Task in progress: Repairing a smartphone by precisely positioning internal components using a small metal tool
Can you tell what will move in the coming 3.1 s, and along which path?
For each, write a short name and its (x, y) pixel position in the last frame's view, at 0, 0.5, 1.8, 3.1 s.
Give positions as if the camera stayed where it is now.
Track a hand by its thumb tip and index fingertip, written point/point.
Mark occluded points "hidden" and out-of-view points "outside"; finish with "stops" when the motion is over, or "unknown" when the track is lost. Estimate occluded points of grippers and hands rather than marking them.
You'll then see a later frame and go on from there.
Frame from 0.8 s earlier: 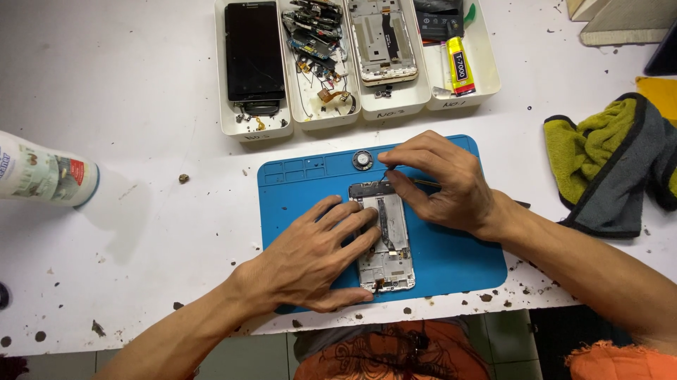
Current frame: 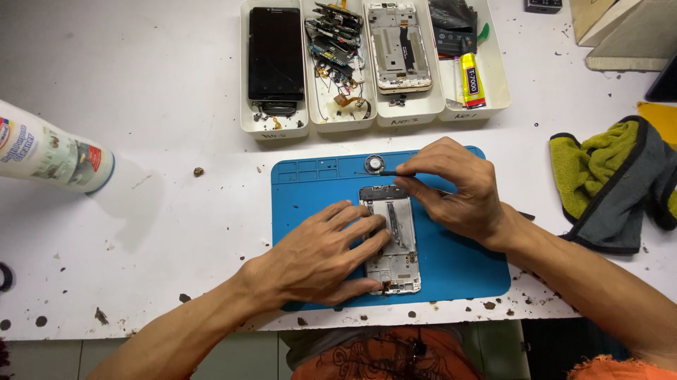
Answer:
small precision screwdriver: (400, 174) (393, 172) (361, 180) (409, 170)
left hand: (384, 290)/(389, 235) (317, 187)/(314, 177) (301, 179)/(317, 169) (333, 180)/(369, 177)
right hand: (395, 182)/(400, 170) (395, 172)/(389, 170) (362, 180)/(352, 178) (410, 172)/(406, 169)

